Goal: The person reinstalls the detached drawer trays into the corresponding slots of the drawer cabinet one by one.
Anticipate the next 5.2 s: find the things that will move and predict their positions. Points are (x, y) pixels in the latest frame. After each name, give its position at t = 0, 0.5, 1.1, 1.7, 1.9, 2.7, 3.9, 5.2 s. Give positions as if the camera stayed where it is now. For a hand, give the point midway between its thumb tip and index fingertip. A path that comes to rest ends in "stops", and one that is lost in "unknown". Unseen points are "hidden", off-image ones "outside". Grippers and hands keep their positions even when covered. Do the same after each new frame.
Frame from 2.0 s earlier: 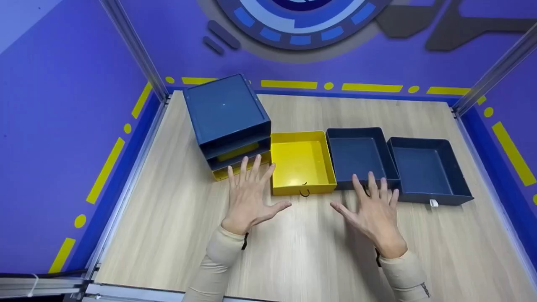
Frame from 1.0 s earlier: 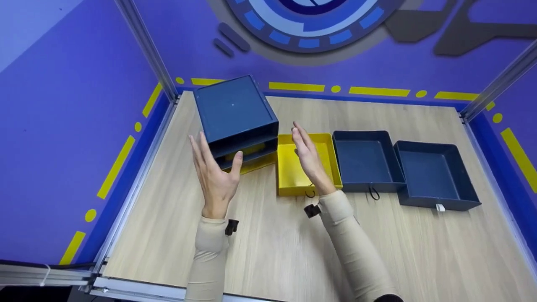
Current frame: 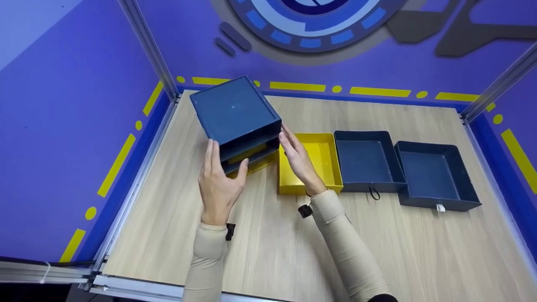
blue drawer with white tab: (436, 175) (436, 175) (436, 175) (436, 175) (436, 175) (436, 175) (437, 173) (451, 169)
left hand: (235, 154) (257, 167) (255, 161) (224, 145) stops
right hand: (284, 132) (285, 131) (289, 130) (370, 158) (407, 168) (433, 202) (438, 206) (455, 206)

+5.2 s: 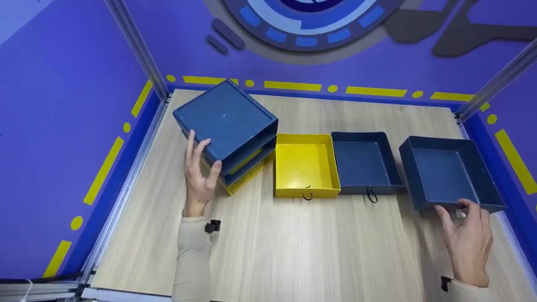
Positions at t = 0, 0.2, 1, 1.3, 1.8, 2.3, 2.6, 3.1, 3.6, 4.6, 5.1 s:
blue drawer with white tab: (451, 174) (450, 172) (436, 168) (425, 168) (409, 164) (394, 163) (385, 162) (371, 163) (350, 168) (302, 180) (284, 182)
right hand: (453, 208) (451, 207) (439, 205) (430, 204) (417, 202) (405, 200) (397, 201) (386, 203) (367, 208) (328, 218) (313, 219)

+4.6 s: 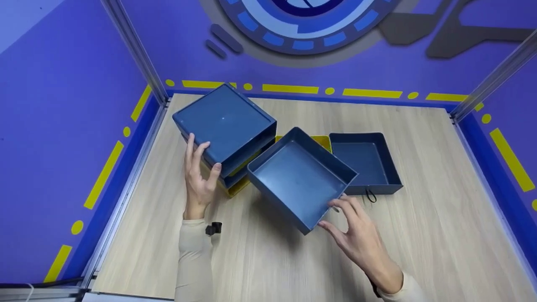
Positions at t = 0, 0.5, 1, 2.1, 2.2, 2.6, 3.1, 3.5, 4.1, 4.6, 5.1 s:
blue drawer with white tab: (301, 180) (284, 182) (281, 182) (273, 175) (272, 175) (272, 175) (272, 175) (271, 172) (269, 169) stops
right hand: (327, 217) (312, 219) (308, 220) (293, 217) (294, 216) (294, 219) (294, 218) (293, 213) (289, 208) (287, 209) (284, 209)

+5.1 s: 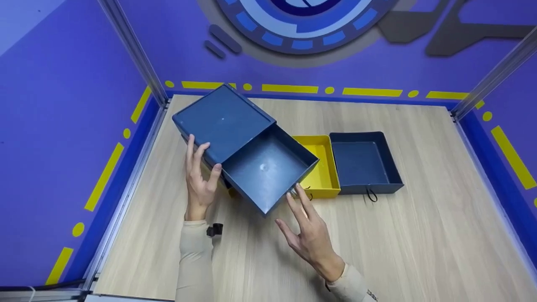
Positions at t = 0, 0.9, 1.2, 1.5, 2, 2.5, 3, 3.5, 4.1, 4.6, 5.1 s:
blue drawer with white tab: (268, 168) (265, 164) (264, 163) (263, 163) (262, 162) (262, 161) (261, 160) (258, 158) (255, 156) stops
right hand: (285, 210) (281, 205) (280, 204) (280, 202) (277, 200) (277, 199) (274, 197) (269, 192) (264, 189) (263, 188) (260, 185)

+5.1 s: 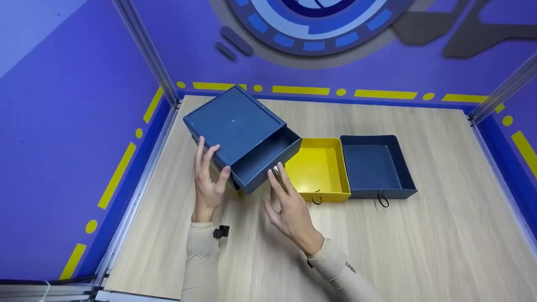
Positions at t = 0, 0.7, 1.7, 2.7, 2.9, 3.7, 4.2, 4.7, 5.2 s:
right hand: (269, 188) (264, 182) (259, 177) (256, 174) (257, 174) (279, 166) (303, 166) (321, 176) (343, 187)

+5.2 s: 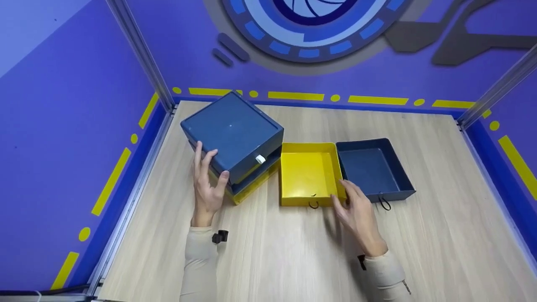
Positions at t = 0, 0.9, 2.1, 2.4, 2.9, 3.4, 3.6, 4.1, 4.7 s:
blue drawer with black loop: (374, 170) (375, 171) (376, 172) (376, 172) (381, 172) (389, 170) (386, 169) (367, 168) (332, 175)
right hand: (340, 191) (376, 200) (375, 204) (376, 205) (390, 205) (393, 201) (391, 202) (374, 203) (345, 211)

